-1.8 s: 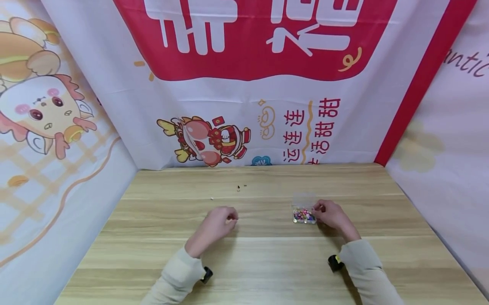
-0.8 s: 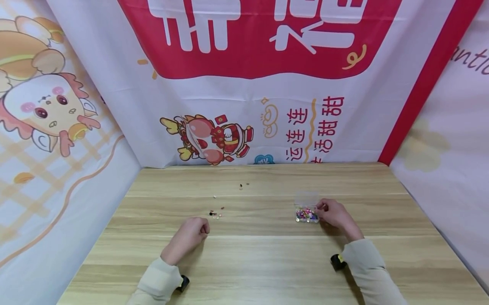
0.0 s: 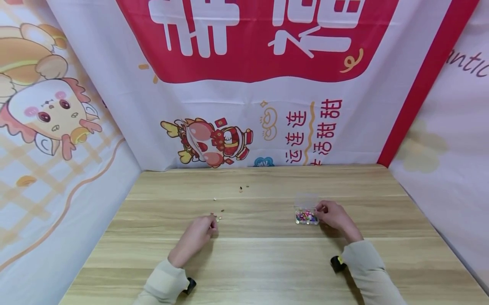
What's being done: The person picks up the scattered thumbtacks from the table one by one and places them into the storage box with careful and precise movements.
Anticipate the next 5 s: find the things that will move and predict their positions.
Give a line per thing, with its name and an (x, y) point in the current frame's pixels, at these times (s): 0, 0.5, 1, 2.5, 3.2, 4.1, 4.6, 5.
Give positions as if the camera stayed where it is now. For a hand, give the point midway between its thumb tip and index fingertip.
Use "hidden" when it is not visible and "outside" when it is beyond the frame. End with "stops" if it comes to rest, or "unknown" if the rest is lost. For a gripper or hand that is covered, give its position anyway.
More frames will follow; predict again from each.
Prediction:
small thumbtack: (223, 231) (240, 226) (256, 221) hidden hidden hidden hidden hidden
left hand: (211, 230) (232, 224) (254, 220) (296, 213) (297, 209) (230, 225) (201, 235) (196, 238)

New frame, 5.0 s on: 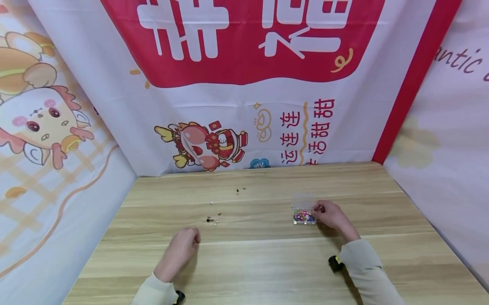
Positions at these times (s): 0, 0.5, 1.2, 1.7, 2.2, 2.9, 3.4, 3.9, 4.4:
pale metallic thumbtack: hidden hidden hidden hidden (240, 223) (275, 220) hidden hidden hidden
left hand: (193, 243) (189, 245) (199, 239) (217, 233) (238, 222) (271, 220) (289, 218) (299, 213) (301, 214)

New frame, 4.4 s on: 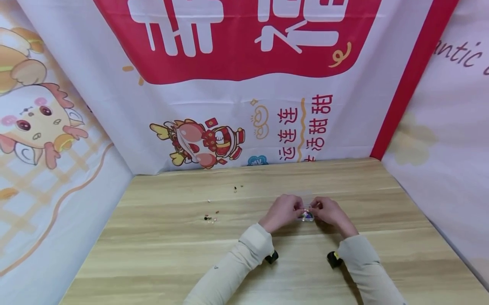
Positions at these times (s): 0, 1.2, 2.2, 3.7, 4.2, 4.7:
white thumbtack: (215, 219) (215, 219) hidden (275, 210) hidden hidden
left hand: (299, 211) (217, 218) (211, 220) (270, 209) (286, 206) (293, 206)

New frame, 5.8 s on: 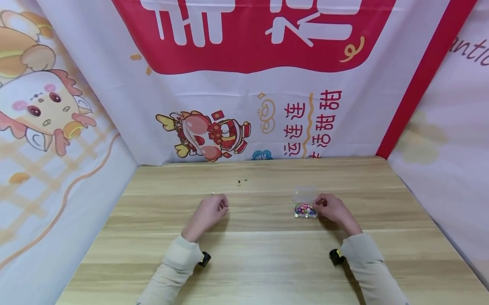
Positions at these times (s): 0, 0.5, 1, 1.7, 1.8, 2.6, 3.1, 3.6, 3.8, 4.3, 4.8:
pinkish thumbtack: hidden hidden hidden hidden (227, 214) (252, 216) (265, 214) hidden hidden hidden hidden
left hand: (225, 208) (209, 213) (211, 212) (220, 213) (223, 213) (250, 215) (262, 213) (274, 210) (279, 207) (287, 205) (294, 206)

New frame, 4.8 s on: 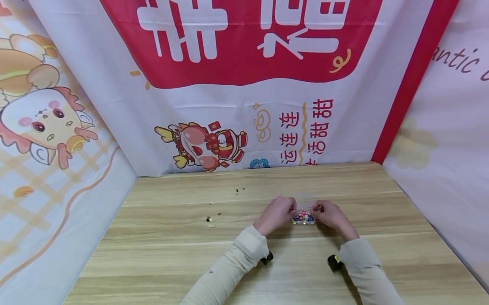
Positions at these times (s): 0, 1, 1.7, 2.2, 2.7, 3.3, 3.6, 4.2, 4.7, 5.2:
black thumbtack: (208, 220) (208, 220) (208, 220) (208, 220) (208, 218) (209, 215) (212, 213) (245, 217) (268, 216) (287, 214)
left hand: (291, 212) (269, 211) (211, 214) (202, 218) (203, 216) (205, 214) (210, 213) (241, 217) (265, 214) (282, 212)

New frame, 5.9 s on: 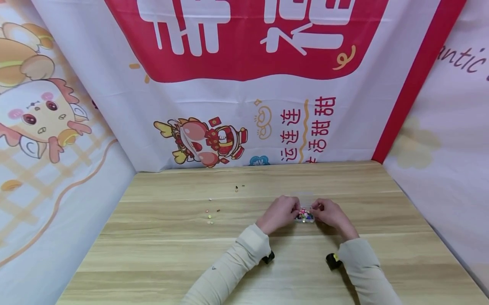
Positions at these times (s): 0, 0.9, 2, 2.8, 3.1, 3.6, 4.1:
red thumbtack: (218, 210) hidden (230, 214) (261, 222) (272, 222) (289, 218) hidden
left hand: (294, 211) (226, 209) (227, 214) (257, 221) (268, 221) (285, 217) (295, 213)

